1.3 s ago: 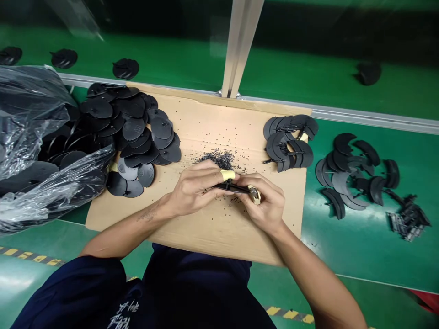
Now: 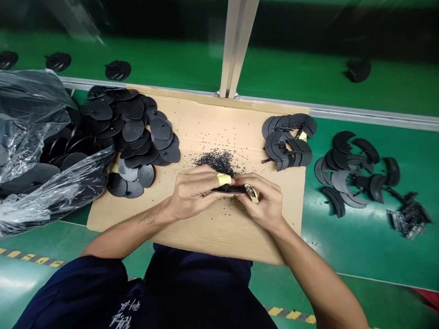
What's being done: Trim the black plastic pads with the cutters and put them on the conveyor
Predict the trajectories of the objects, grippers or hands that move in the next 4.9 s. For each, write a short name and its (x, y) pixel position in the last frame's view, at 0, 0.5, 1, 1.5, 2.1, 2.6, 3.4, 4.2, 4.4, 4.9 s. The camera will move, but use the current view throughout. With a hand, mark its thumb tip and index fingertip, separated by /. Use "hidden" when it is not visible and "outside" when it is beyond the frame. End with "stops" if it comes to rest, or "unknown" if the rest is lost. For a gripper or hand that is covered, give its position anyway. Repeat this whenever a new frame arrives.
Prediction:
yellow-handled cutters: (252, 193) (255, 183) (244, 187) (242, 187) (247, 186) (250, 200) (248, 187) (247, 181) (257, 183) (256, 187)
black oval pad with curved piece: (229, 188) (218, 178) (217, 184) (217, 185) (211, 169) (222, 179) (227, 190) (227, 181) (221, 174) (215, 154)
left hand: (232, 191)/(239, 179) (230, 186)/(229, 175) (232, 195)/(230, 182) (233, 193)/(231, 183) (222, 166)/(220, 160) (216, 175)/(230, 173) (219, 181)/(239, 180) (220, 182)/(233, 176) (226, 180)/(236, 172) (210, 143)/(214, 146)
right hand: (233, 188)/(232, 186) (240, 179)/(238, 174) (240, 183)/(231, 176) (244, 180)/(236, 180) (232, 184)/(230, 176) (241, 190)/(234, 188) (251, 177)/(241, 173) (250, 180)/(239, 172) (244, 182)/(239, 174) (248, 179)/(245, 174)

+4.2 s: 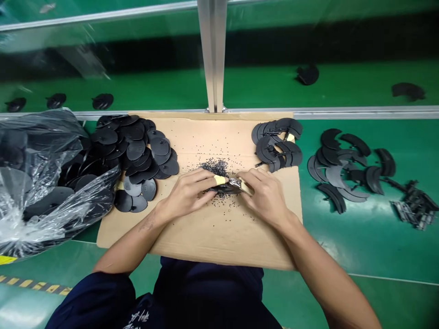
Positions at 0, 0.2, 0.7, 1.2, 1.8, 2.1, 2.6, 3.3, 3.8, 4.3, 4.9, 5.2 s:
yellow-handled cutters: (241, 185) (248, 185) (247, 189) (238, 190) (226, 201) (228, 199) (275, 175) (259, 167) (256, 176) (249, 180) (242, 191) (239, 194)
black oval pad with curved piece: (225, 187) (217, 181) (210, 163) (161, 99) (141, 100) stops
black curved plastic piece: (308, 74) (308, 74) (308, 74) (308, 74) (314, 75) (305, 76) (254, 150) (233, 169) (233, 174) (227, 176) (219, 184) (217, 188)
black oval plastic pad: hidden hidden hidden hidden hidden hidden hidden (172, 140) (215, 176) (213, 176) (207, 185) (209, 187)
left hand: (215, 188)/(225, 181) (219, 185)/(226, 177) (202, 154)/(205, 156) (165, 93)/(165, 98) (310, 77)/(314, 66) (295, 83)/(305, 69) (240, 153)/(247, 146) (171, 139)/(181, 128) (211, 177)/(215, 169) (216, 176)/(214, 166) (218, 192)/(219, 176) (217, 191)/(222, 175)
right hand: (244, 184)/(233, 177) (237, 185)/(231, 179) (239, 183)/(236, 178) (239, 188)/(237, 187) (229, 201)/(231, 196) (231, 197)/(233, 195) (253, 170)/(267, 145) (231, 165)/(247, 175) (231, 173)/(237, 175) (224, 179)/(230, 178) (225, 187)/(223, 185) (224, 189)/(220, 188)

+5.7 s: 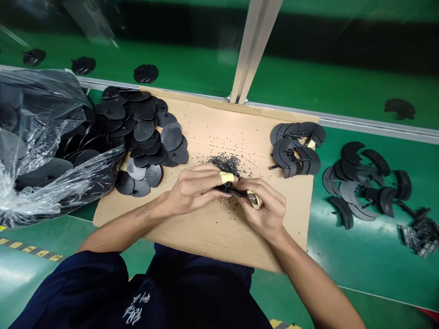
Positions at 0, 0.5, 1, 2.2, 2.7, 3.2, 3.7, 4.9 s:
yellow-handled cutters: (254, 198) (256, 196) (250, 190) (248, 185) (255, 207) (250, 189) (250, 190) (247, 186)
black curved plastic piece: (236, 191) (235, 189) (225, 185) (223, 176) (228, 186) (236, 192) stops
black oval plastic pad: (223, 188) (219, 186) (214, 183) (214, 175) (222, 183) (227, 190) stops
left hand: (231, 194)/(242, 179) (233, 195)/(241, 180) (230, 190)/(234, 179) (227, 182)/(227, 172) (219, 180)/(233, 178) (224, 186)/(242, 181) (220, 183)/(243, 181) (225, 189)/(239, 185)
right hand: (237, 191)/(235, 189) (234, 191)/(235, 190) (245, 185)/(238, 176) (243, 184)/(238, 174) (241, 193)/(238, 193) (250, 183)/(241, 177) (251, 185)/(241, 176) (260, 179)/(246, 175)

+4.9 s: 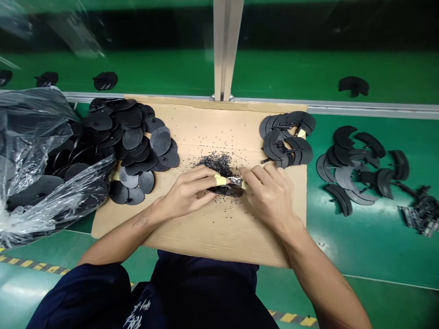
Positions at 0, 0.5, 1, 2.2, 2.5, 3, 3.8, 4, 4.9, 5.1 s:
yellow-handled cutters: (239, 182) (243, 196) (250, 184) (235, 204) (294, 185) (266, 165) (261, 177) (255, 179) (255, 183) (248, 191)
black curved plastic piece: (231, 189) (224, 186) (192, 90) (152, 83) stops
black oval plastic pad: (222, 189) (215, 185) (186, 90) (148, 83) stops
black curved plastic piece: (353, 85) (353, 85) (353, 85) (349, 89) (301, 112) (239, 159) (239, 172) (234, 174) (233, 178) (230, 183)
black oval plastic pad: hidden hidden hidden hidden hidden (160, 128) (220, 174) (216, 174) (214, 178) (213, 181)
left hand: (217, 188)/(229, 182) (218, 199)/(228, 178) (177, 87)/(184, 89) (340, 91)/(347, 91) (305, 102)/(283, 101) (157, 115)/(157, 115) (218, 174)/(216, 163) (218, 172)/(215, 159) (220, 177)/(220, 173) (223, 187)/(226, 172)
right hand: (251, 174)/(238, 171) (243, 184)/(234, 185) (246, 182)/(244, 172) (244, 200)/(240, 195) (277, 177)/(285, 160) (239, 159)/(262, 175) (232, 178)/(241, 177) (227, 182)/(235, 177) (229, 181)/(235, 172) (230, 185)/(229, 182)

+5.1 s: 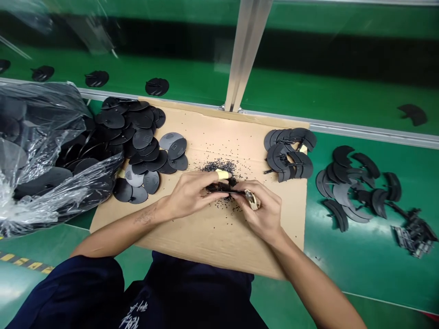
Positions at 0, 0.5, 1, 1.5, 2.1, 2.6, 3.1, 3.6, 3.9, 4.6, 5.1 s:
yellow-handled cutters: (252, 199) (249, 204) (246, 202) (248, 202) (243, 194) (243, 193) (250, 192) (262, 197) (245, 194) (245, 196) (252, 190)
black curved plastic piece: (235, 190) (233, 198) (231, 197) (230, 196) (223, 191) (220, 191) (222, 182) (229, 193) (231, 198) (232, 200) (228, 186)
black oval plastic pad: (218, 187) (219, 195) (217, 195) (217, 194) (213, 189) (209, 190) (211, 180) (220, 191) (222, 195) (222, 198) (218, 184)
left hand: (227, 193)/(232, 179) (226, 197)/(238, 186) (227, 200)/(233, 189) (229, 204)/(234, 189) (226, 195)/(230, 185) (227, 196)/(231, 186) (222, 184)/(223, 173) (214, 185)/(229, 184) (219, 190)/(232, 188) (221, 195)/(232, 192) (218, 185)/(228, 181)
right hand: (234, 192)/(234, 189) (232, 196)/(230, 195) (232, 196)/(229, 195) (229, 196)/(229, 197) (239, 190)/(234, 182) (248, 188)/(238, 185) (239, 189)/(236, 181) (248, 189)/(241, 185) (247, 187)/(236, 180) (250, 187)/(238, 187) (243, 189)/(239, 182)

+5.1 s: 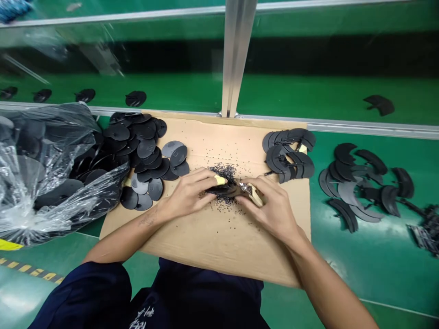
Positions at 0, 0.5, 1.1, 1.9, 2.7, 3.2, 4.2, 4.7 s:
yellow-handled cutters: (252, 193) (251, 198) (230, 207) (227, 212) (261, 205) (257, 199) (263, 208) (258, 212)
black curved plastic piece: (230, 190) (216, 160) (173, 100) stops
black oval plastic pad: (220, 189) (209, 161) (169, 101) stops
black curved plastic piece: (276, 160) (276, 160) (276, 160) (280, 156) (243, 192) (240, 193) (238, 191) (232, 193)
left hand: (218, 190)/(227, 185) (206, 153)/(210, 157) (216, 121)/(215, 123) (277, 150)/(283, 153) (234, 193)/(221, 184) (229, 189)/(225, 185) (227, 191)/(225, 189) (226, 191)/(226, 188)
right hand: (242, 192)/(238, 185) (246, 192)/(240, 186) (234, 204)/(231, 202) (230, 209)/(228, 207) (238, 197)/(240, 201) (233, 200)/(231, 192) (237, 200)/(245, 200) (233, 206)/(240, 206)

